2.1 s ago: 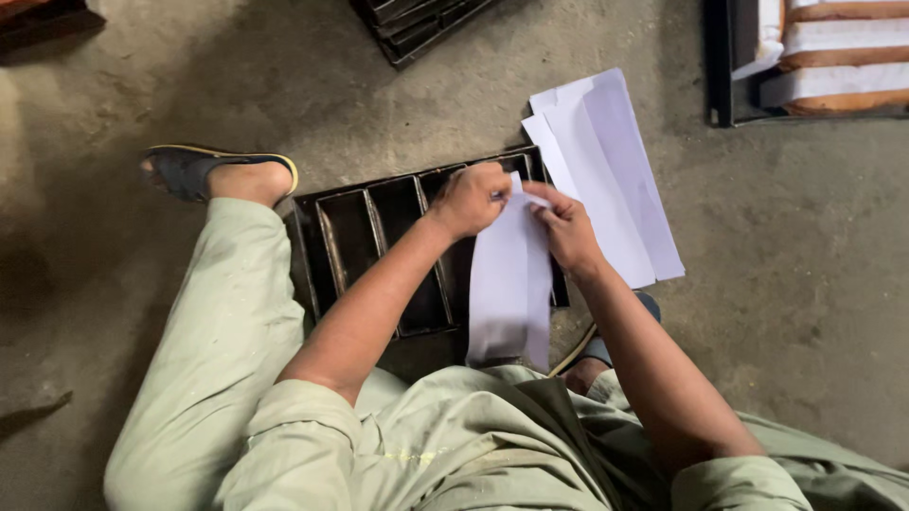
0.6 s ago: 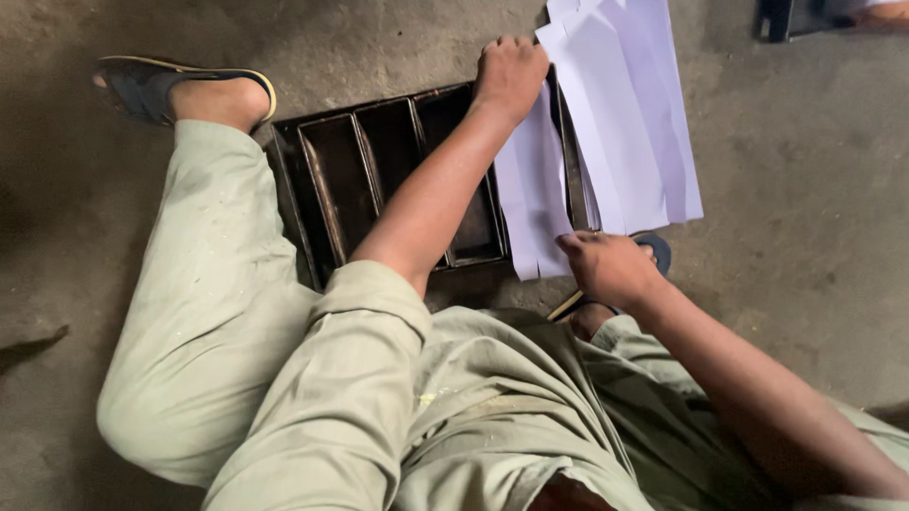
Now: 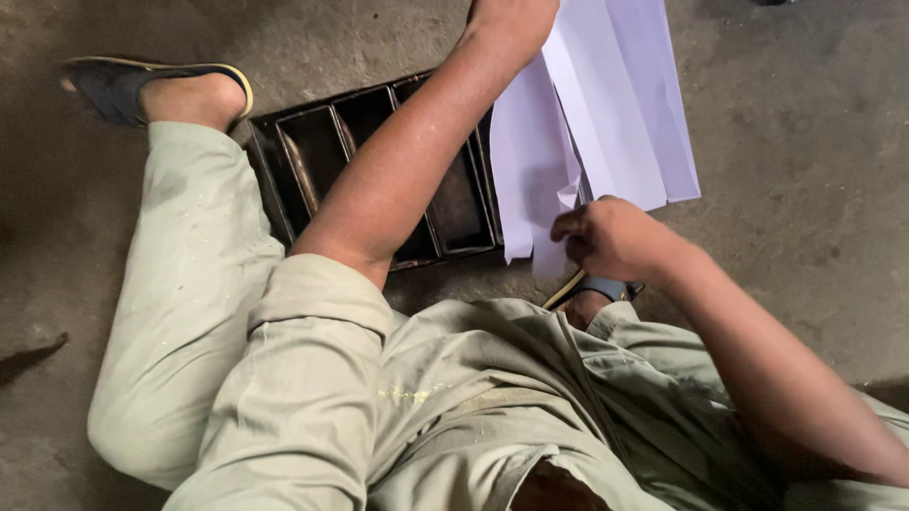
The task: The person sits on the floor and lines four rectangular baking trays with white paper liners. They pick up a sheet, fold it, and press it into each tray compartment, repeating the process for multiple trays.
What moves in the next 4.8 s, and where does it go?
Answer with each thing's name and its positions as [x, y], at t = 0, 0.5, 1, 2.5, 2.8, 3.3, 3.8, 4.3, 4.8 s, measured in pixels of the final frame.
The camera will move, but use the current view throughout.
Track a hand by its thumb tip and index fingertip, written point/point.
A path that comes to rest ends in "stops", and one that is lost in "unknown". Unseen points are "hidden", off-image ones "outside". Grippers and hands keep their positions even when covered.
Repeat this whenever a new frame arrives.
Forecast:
white paper liner: [531, 163] [513, 159] [509, 150] [505, 134] stops
white paper liner: [622, 92] [622, 92] [622, 92] [622, 92] [617, 100] [612, 81] [607, 75] [461, 164] [459, 195]
left hand: [526, 35]/[528, 39] [493, 47]/[498, 31] [500, 229]/[498, 221] [423, 335]/[405, 329] [421, 347]/[408, 345] [485, 243]/[513, 205] [516, 237]/[514, 205] [451, 126]/[456, 118] [444, 115]/[449, 101]
right hand: [580, 252]/[560, 239] [540, 248]/[532, 219] [542, 232]/[529, 222] [572, 175]/[574, 162] [586, 167]/[603, 130] [613, 134]/[617, 142] [594, 131]/[605, 139] [496, 135]/[527, 93] [491, 114]/[480, 122]

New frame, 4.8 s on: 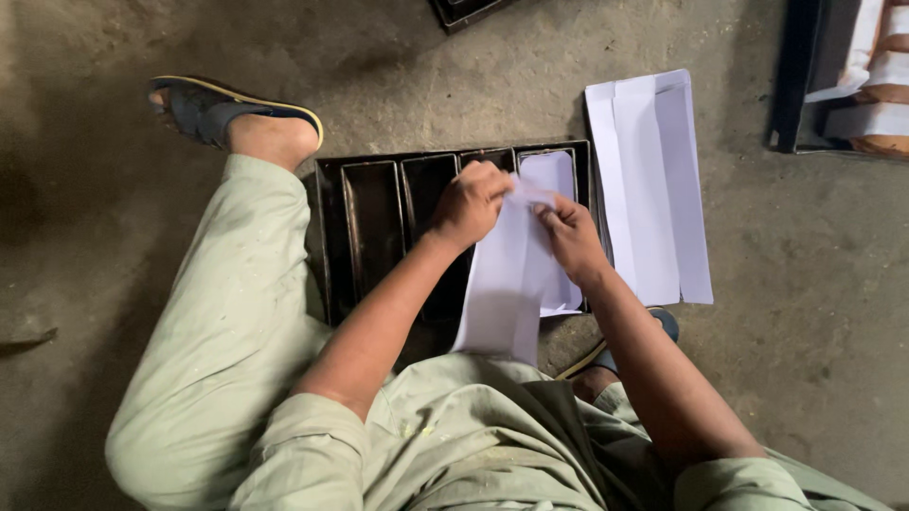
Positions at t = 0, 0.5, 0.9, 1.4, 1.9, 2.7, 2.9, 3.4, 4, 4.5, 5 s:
white paper liner: [506, 270] [507, 265] [492, 246] [495, 242] [493, 225] [498, 242] [499, 232] [496, 222] stops
white paper liner: [649, 190] [649, 190] [649, 190] [649, 190] [649, 190] [649, 190] [649, 190] [649, 190] [647, 183] [630, 201] [490, 256]
left hand: [499, 198]/[507, 187] [494, 158]/[501, 152] [478, 160]/[484, 150] [491, 296]/[481, 290] [500, 253]/[492, 239] [502, 227]/[494, 209] [499, 269]/[499, 238] [495, 321]/[493, 301] [503, 318]/[502, 296] [528, 270]/[521, 238] [478, 198]/[482, 183]
right hand: [539, 204]/[527, 207] [533, 244]/[547, 197] [528, 326]/[522, 302] [531, 313]/[520, 302] [499, 328]/[500, 299] [425, 417]/[427, 351] [421, 473]/[435, 445] outside [620, 242]/[624, 242] [629, 224]/[634, 227] [515, 211]/[533, 199]

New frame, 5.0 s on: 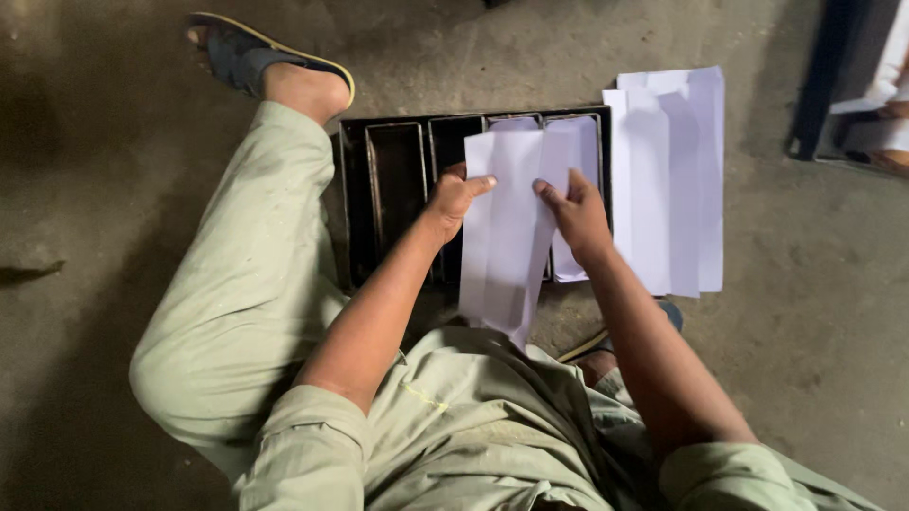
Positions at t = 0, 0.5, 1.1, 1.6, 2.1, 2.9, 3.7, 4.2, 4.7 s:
white paper liner: [507, 230] [499, 225] [492, 216] [476, 228] [460, 213] [462, 197] [466, 216] [459, 195] [459, 195]
white paper liner: [662, 187] [662, 187] [662, 187] [662, 187] [662, 187] [662, 187] [662, 187] [681, 182] [673, 173]
left hand: [504, 168]/[509, 155] [478, 157]/[483, 151] [491, 150]/[489, 151] [494, 132]/[495, 130] [452, 115]/[452, 118] [457, 254]/[447, 255] [461, 178]/[457, 168] [397, 192]/[372, 165] [377, 215]/[335, 206]
right hand: [540, 185]/[558, 176] [539, 170]/[534, 168] [528, 161]/[524, 149] [528, 162]/[522, 140] [498, 286]/[503, 234] [474, 295]/[484, 282] [491, 287]/[478, 259] [621, 227]/[652, 210] [649, 209]/[663, 225]

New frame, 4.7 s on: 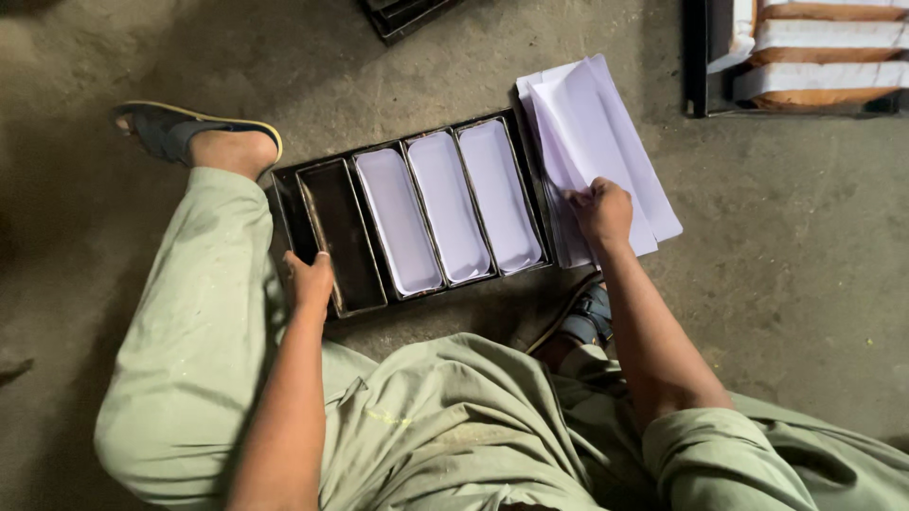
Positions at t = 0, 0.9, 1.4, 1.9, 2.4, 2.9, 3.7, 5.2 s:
white paper liner: [582, 156] [454, 223] [402, 243] [397, 247] [404, 212] [383, 209] [341, 256] [336, 236]
left hand: [324, 251]/[284, 251] [442, 175]/[431, 166] [382, 175]/[385, 186] [376, 193]/[378, 186] [397, 171]/[396, 161] [369, 151]/[374, 137] [312, 182]/[310, 170] [369, 307]/[359, 306]
right hand: [573, 193]/[590, 205] [447, 245]/[452, 234] [428, 185]/[425, 185] [432, 193]/[414, 182] [455, 171]/[444, 172] [432, 200]/[438, 159] [399, 345]/[380, 296] [369, 338]/[373, 312]

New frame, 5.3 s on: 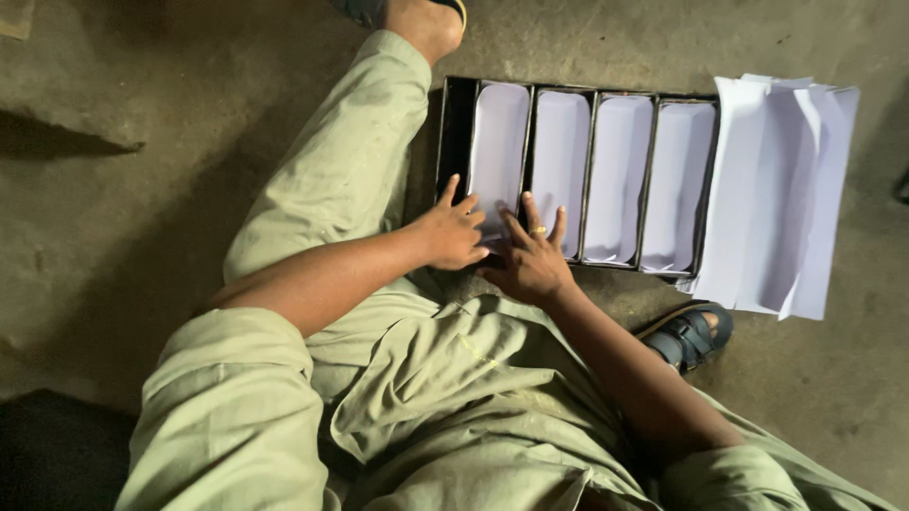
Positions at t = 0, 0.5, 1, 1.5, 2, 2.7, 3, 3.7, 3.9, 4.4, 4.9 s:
white paper liner: [497, 159] [500, 187] [502, 186] [516, 176] [516, 176] hidden hidden hidden hidden hidden hidden
white paper liner: [763, 196] [763, 196] [763, 196] [763, 196] [763, 196] [763, 196] [763, 196] [769, 202] [765, 188] [757, 167] [763, 155]
black four-compartment baking tray: hidden hidden hidden outside outside [568, 153] [558, 156] [553, 161] [564, 170] [568, 178] [568, 178]
left hand: [492, 241]/[473, 228] [500, 158]/[507, 127] [516, 134]/[513, 121] outside outside [429, 189]/[426, 150] [428, 179]/[429, 164] [443, 168]/[429, 166] [472, 156]/[457, 128] [498, 63]/[493, 48] [495, 29]/[487, 1]
right hand: [482, 276]/[489, 244] [477, 277]/[479, 238] [474, 282]/[479, 240] [584, 171]/[599, 152] outside [709, 212]/[720, 196] [719, 235]/[731, 216] [708, 231]/[732, 215] [780, 226]/[800, 213] [779, 213]/[785, 199] [787, 202]/[795, 190]

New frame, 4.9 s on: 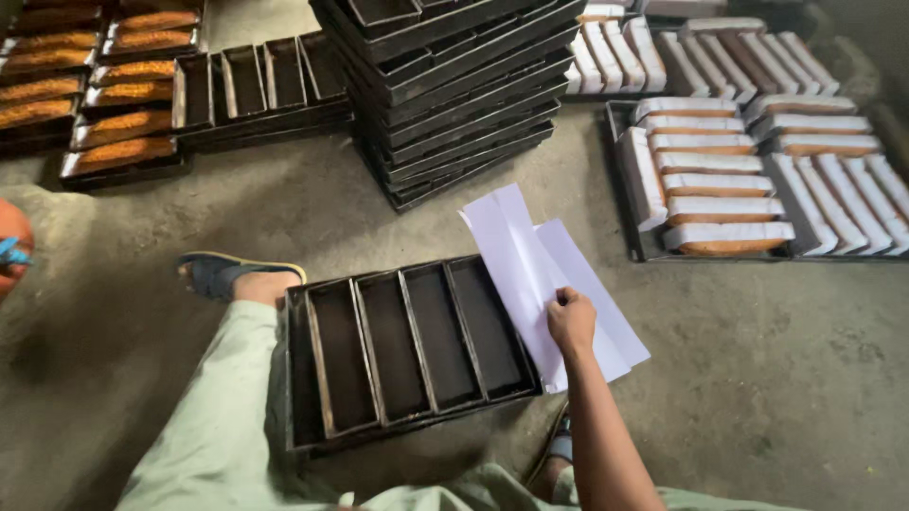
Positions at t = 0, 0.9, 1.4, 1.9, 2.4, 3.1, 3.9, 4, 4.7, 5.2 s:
white paper liner: [528, 281] [531, 284] [471, 325] [475, 376] [481, 386] [493, 346] [485, 328] [492, 334] [484, 329] [483, 331]
left hand: [288, 283]/[282, 270] [489, 386]/[490, 342] [457, 314]/[461, 306] [446, 311]/[455, 305] [482, 302]/[482, 301] [460, 284]/[464, 277] [495, 353]/[483, 356] [490, 331]/[483, 330] [503, 383]/[492, 375] [504, 413]/[487, 400]
right hand: [556, 301]/[558, 292] [559, 306]/[558, 309] [468, 415]/[465, 398] [497, 333]/[493, 326] [511, 328]/[504, 304] [542, 411]/[514, 391] [520, 396]/[506, 360] [518, 417]/[498, 376] [565, 466]/[520, 427] [565, 357]/[572, 348]

